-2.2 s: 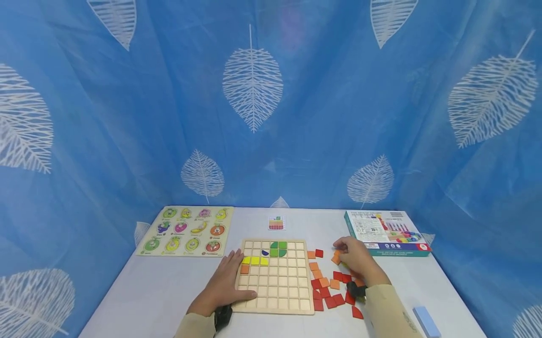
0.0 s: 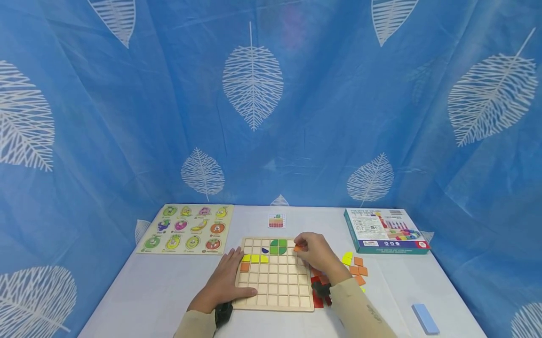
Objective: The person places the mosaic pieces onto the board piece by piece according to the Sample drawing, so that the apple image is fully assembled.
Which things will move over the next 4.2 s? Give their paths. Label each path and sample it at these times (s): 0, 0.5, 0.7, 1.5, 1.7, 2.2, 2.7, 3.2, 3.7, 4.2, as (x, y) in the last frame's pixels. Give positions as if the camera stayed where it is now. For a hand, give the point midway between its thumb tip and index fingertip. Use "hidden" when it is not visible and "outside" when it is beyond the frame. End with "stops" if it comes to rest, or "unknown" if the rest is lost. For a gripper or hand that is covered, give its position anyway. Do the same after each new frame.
orange square tile: (298, 249) (280, 252) (272, 254) (254, 267) stops
right hand: (297, 249) (279, 253) (272, 256) (254, 269) (253, 270) (252, 269) (252, 269) (255, 270) (270, 263) (310, 251)

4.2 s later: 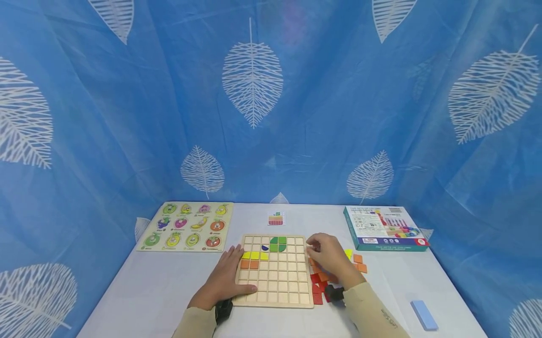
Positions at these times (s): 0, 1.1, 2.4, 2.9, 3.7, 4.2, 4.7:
orange square tile: hidden (333, 254) (312, 251) (292, 252) (267, 263) (263, 265) (263, 265)
right hand: (309, 249) (332, 256) (311, 254) (290, 255) (266, 266) stops

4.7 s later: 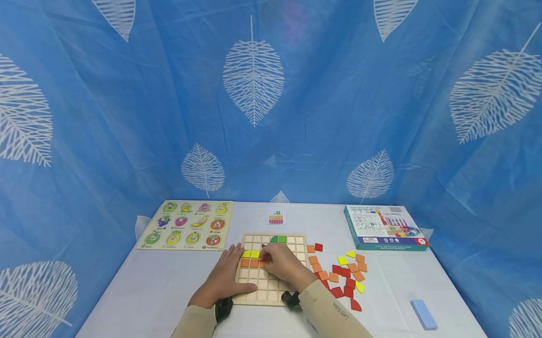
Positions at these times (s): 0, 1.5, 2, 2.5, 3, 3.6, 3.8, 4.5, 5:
orange square tile: (360, 258) (360, 258) (360, 258) (361, 258) (359, 258) (357, 257) (350, 256) (306, 255) (276, 263)
right hand: (264, 265) (296, 254) (333, 251) (357, 259) (359, 261) (356, 259) (350, 257) (306, 256) (274, 266)

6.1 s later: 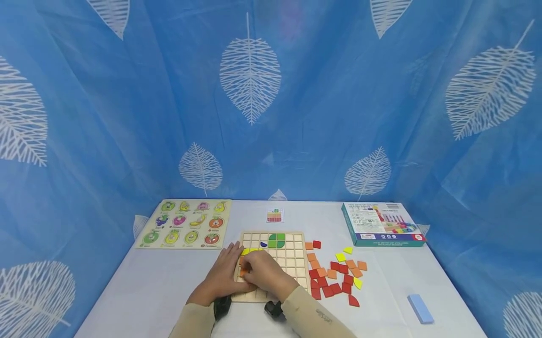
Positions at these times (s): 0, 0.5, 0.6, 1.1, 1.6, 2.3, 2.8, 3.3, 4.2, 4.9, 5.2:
orange square tile: (362, 266) (362, 266) (362, 266) (362, 266) (362, 266) (362, 266) (363, 266) (361, 266) (298, 262) (252, 271) (251, 271)
right hand: (245, 276) (243, 273) (243, 273) (245, 273) (271, 266) (341, 252) (367, 270) (365, 269) (299, 263) (255, 273) (255, 274)

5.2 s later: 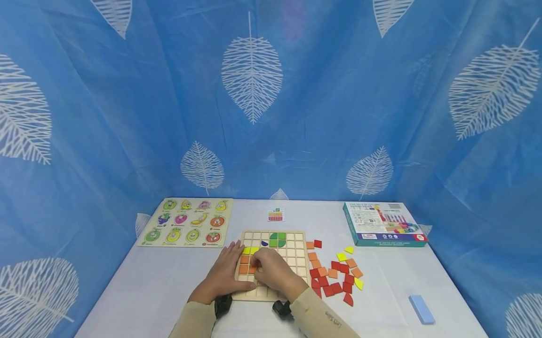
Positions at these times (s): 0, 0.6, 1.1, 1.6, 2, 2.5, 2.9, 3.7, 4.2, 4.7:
orange square tile: (351, 263) (351, 263) (352, 263) (353, 263) (353, 264) (340, 260) (308, 259) (262, 269) stops
right hand: (256, 273) (271, 266) (330, 254) (351, 264) (353, 265) (340, 260) (307, 260) (262, 273) (270, 267) (310, 256)

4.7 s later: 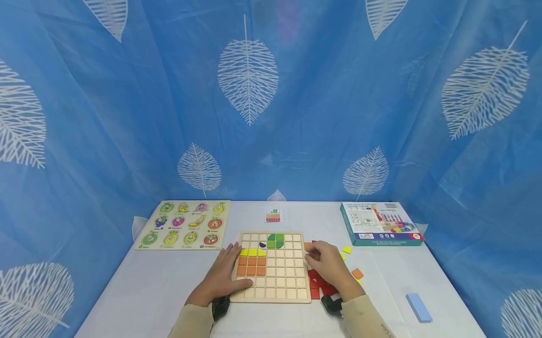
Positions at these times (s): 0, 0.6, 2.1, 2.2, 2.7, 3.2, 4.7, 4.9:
red square tile: (314, 242) (314, 242) (317, 244) (313, 244) (286, 251) (254, 271) (239, 281) (240, 280)
left hand: (248, 263) (246, 265) (239, 270) stops
right hand: (307, 256) (333, 252) (317, 248) (315, 247) (288, 254) (256, 273) (242, 283) (247, 282)

